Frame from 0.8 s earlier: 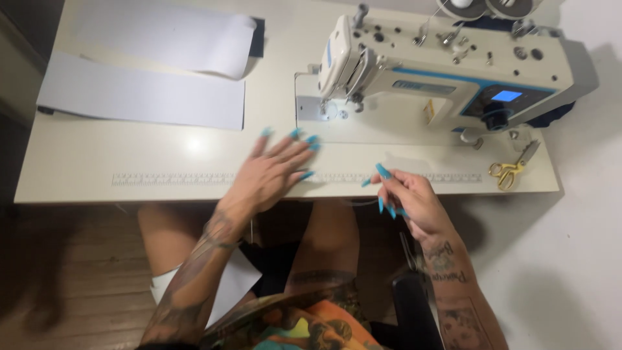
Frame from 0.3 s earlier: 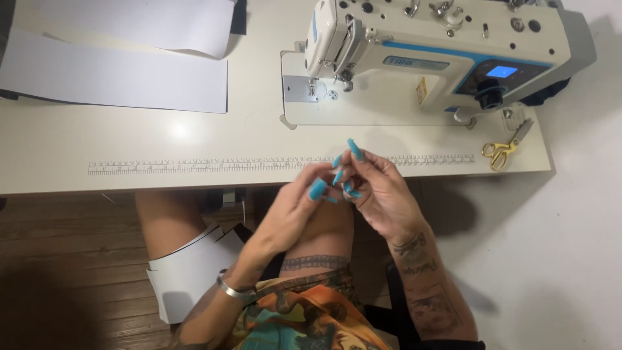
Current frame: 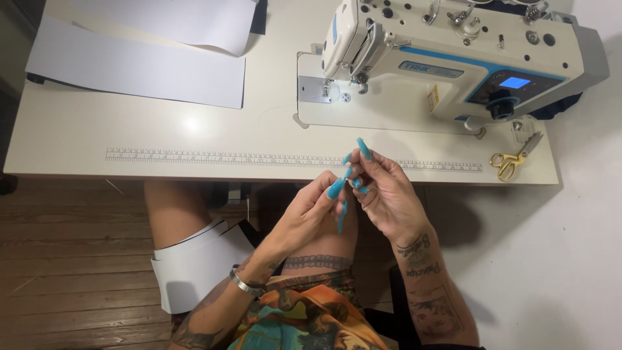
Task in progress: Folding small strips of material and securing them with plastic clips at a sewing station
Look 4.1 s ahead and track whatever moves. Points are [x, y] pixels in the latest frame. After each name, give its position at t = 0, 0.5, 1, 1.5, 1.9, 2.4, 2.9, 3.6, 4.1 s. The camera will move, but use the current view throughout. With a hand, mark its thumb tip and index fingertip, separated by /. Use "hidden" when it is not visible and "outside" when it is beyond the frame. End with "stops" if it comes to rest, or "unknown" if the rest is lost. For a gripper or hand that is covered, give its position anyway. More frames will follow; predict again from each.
thin white thread: [348, 183] [326, 181] [302, 148] [309, 125] [341, 119] [365, 150] [362, 149] [383, 148] [416, 124]
left hand: [339, 189]/[346, 204] [300, 176]/[308, 197] [299, 145]/[300, 169] [299, 117]/[306, 144] [320, 139]/[331, 110] [353, 164]/[353, 161] [357, 161]/[356, 161] [379, 160]/[376, 161] [383, 163]/[397, 137]
right hand: [363, 154]/[351, 158] [355, 157]/[342, 160] [346, 130]/[348, 119] [319, 125]/[316, 142] [357, 114]/[346, 133] [387, 108]/[374, 125] [378, 107]/[365, 128] [393, 116]/[379, 135] [421, 111]/[412, 120]

